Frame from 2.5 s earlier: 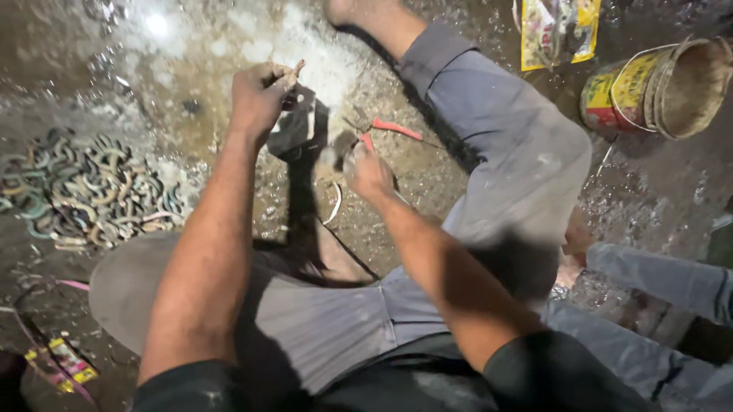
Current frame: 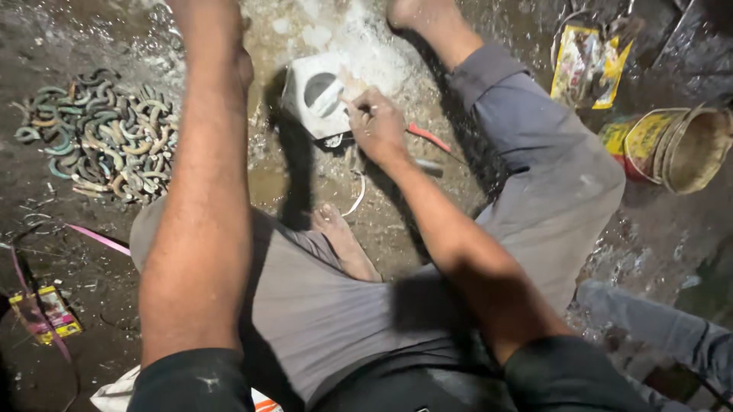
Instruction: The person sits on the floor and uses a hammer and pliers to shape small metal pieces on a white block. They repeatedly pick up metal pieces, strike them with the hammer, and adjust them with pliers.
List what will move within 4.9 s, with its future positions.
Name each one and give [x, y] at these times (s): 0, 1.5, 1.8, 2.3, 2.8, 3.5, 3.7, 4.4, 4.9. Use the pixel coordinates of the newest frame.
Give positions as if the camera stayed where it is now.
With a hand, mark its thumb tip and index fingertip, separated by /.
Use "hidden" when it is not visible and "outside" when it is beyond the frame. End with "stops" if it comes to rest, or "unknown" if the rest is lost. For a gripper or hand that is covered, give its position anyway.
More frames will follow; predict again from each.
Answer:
red-handled pliers: [419, 133] [419, 133] [419, 133] [396, 152] [392, 98] [383, 94] [383, 92] [384, 91] [376, 93]
small curved metal piece: hidden hidden hidden [343, 27] [339, 16] [346, 15] [348, 20] [340, 11] [343, 14]
left hand: [250, 4]/outside [319, 32]/[301, 18] [352, 38]/[339, 30] [355, 35]/[358, 31] [331, 5]/[343, 7] [334, 5]/[336, 6] [338, 7]/[335, 8] [350, 17]/[349, 10] [332, 5]/[335, 5]
right hand: [354, 105]/[357, 103] [352, 87]/[355, 84] [377, 75]/[383, 66] [395, 149]/[402, 154] [388, 112]/[387, 109] [380, 129]/[395, 134] [379, 128]/[398, 127] [387, 134]/[400, 129] [370, 133]/[383, 130]

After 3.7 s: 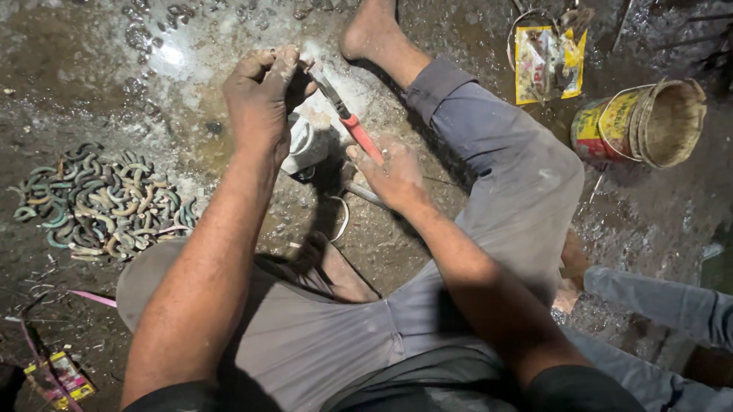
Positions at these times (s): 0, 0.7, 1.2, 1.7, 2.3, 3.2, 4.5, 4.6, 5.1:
red-handled pliers: [350, 120] [349, 118] [345, 121] [343, 123] [397, 103] [390, 102] [336, 129] stops
small curved metal piece: [302, 63] [292, 57] [297, 58] [294, 62] [300, 63] [280, 55] [270, 49] [270, 49] [276, 54]
left hand: [290, 53]/[288, 55] [303, 60]/[301, 54] [285, 52]/[288, 51] [285, 49]/[290, 52] [301, 65]/[301, 63] [275, 44]/[278, 44] [278, 47]/[280, 46] [281, 46]/[285, 49] [287, 53]/[287, 59]
right hand: [352, 154]/[371, 149] [359, 159]/[372, 152] [343, 160]/[357, 154] [341, 161]/[354, 160] [368, 125]/[380, 125] [362, 140]/[372, 136] [336, 167]/[338, 169] stops

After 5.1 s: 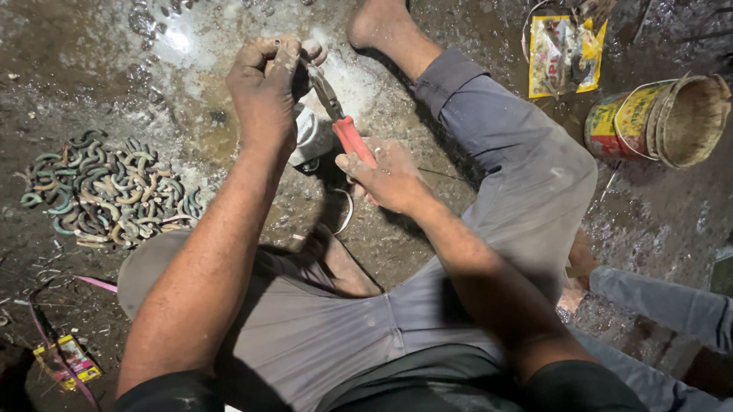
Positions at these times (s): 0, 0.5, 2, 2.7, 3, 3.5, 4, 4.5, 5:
red-handled pliers: [342, 124] [340, 128] [359, 103] [349, 110] [358, 108] [346, 114] [341, 119] stops
small curved metal piece: [282, 44] [294, 62] [287, 75] [281, 69] [262, 39] [283, 51] stops
left hand: [293, 43]/[293, 49] [273, 43]/[289, 42] [308, 80]/[295, 72] [299, 69]/[291, 62] [255, 28]/[263, 24] [266, 30]/[275, 36] [276, 33]/[289, 43] [284, 36]/[292, 47] [273, 41]/[286, 47]
right hand: [339, 162]/[346, 165] [332, 167]/[343, 155] [354, 133]/[368, 124] [352, 136]/[364, 124] [350, 140]/[364, 127] [345, 153]/[351, 137] [343, 161]/[359, 142] [340, 157]/[357, 139] [338, 164]/[364, 144]

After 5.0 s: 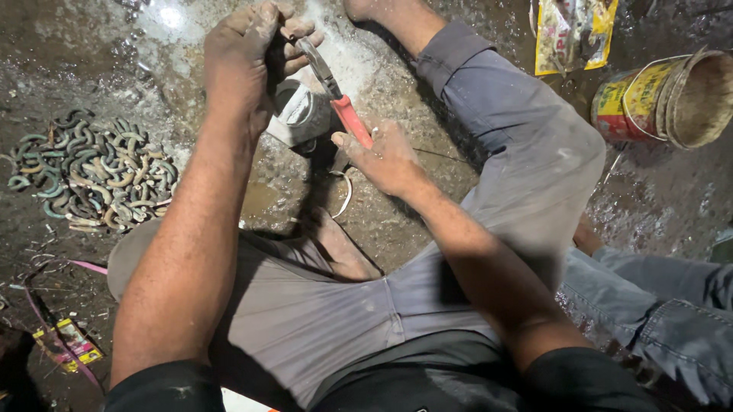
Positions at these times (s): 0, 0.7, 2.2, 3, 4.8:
red-handled pliers: [340, 102] [359, 88] [338, 108] [331, 105] [363, 126]
small curved metal piece: [282, 27] [290, 24] [288, 37] [268, 18] hidden
left hand: [269, 10]/[283, 17] [294, 36]/[298, 25] [278, 7]/[283, 19] [281, 15]/[280, 16] unknown
right hand: [339, 145]/[365, 125] [354, 127]/[371, 113] [336, 149]/[352, 135] [326, 143]/[341, 133] [352, 154]/[366, 163]

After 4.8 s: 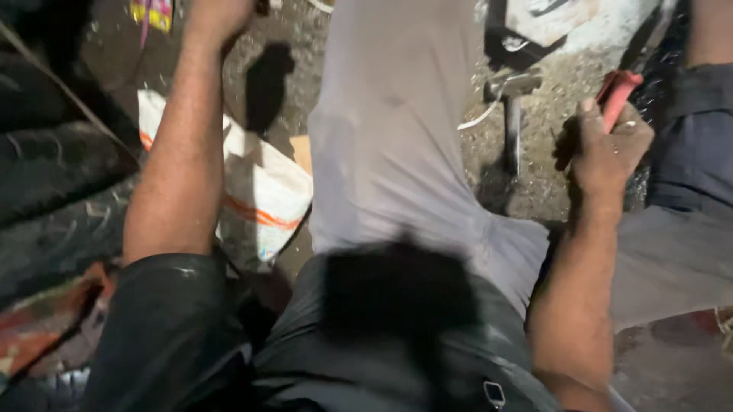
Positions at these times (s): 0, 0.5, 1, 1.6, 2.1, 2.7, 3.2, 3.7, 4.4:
metal-handled hammer: [513, 117] [513, 117] [513, 117] [513, 117] [513, 117] [556, 105] [538, 109] [567, 91] [592, 39]
red-handled pliers: [622, 82] [611, 97] [578, 108] [559, 100] [597, 102] [634, 112] stops
small curved metal piece: hidden hidden hidden hidden outside outside [602, 17] [604, 11] outside
right hand: [590, 98]/[588, 120] [579, 115]/[580, 134] [561, 126]/[577, 138] [553, 113]/[556, 123] [565, 107]/[567, 120] [541, 112]/[568, 106] [545, 126]/[558, 117] [554, 109]/[563, 110] [557, 68]/[563, 94]

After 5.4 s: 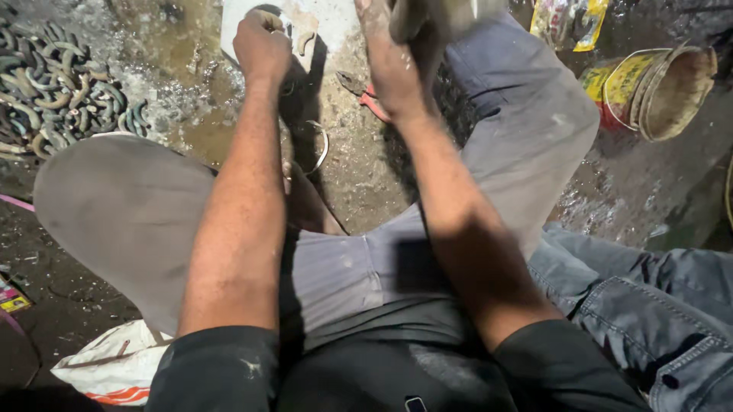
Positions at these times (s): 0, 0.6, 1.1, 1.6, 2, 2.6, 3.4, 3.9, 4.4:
metal-handled hammer: [418, 16] [411, 22] [365, 36] [347, 61] [331, 61] [339, 65] [342, 31] [333, 53] [337, 58]
small curved metal piece: [286, 31] [281, 32] [308, 44] [308, 46] [301, 42] [303, 45] [306, 45] [301, 46] [301, 42]
left hand: [275, 34]/[278, 28] [267, 31]/[267, 24] [303, 51]/[292, 45] [302, 57]/[295, 49] [301, 50]/[295, 36] [302, 52]/[293, 44] [297, 51]/[295, 42] [295, 52]/[292, 38] [290, 45]/[294, 39]
right hand: [370, 31]/[363, 28] [358, 37]/[363, 33] [347, 80]/[366, 89] [345, 102]/[353, 106] [333, 95]/[347, 98] [332, 93]/[348, 98] [333, 70]/[349, 83] [336, 93]/[352, 97] [340, 85]/[352, 76]

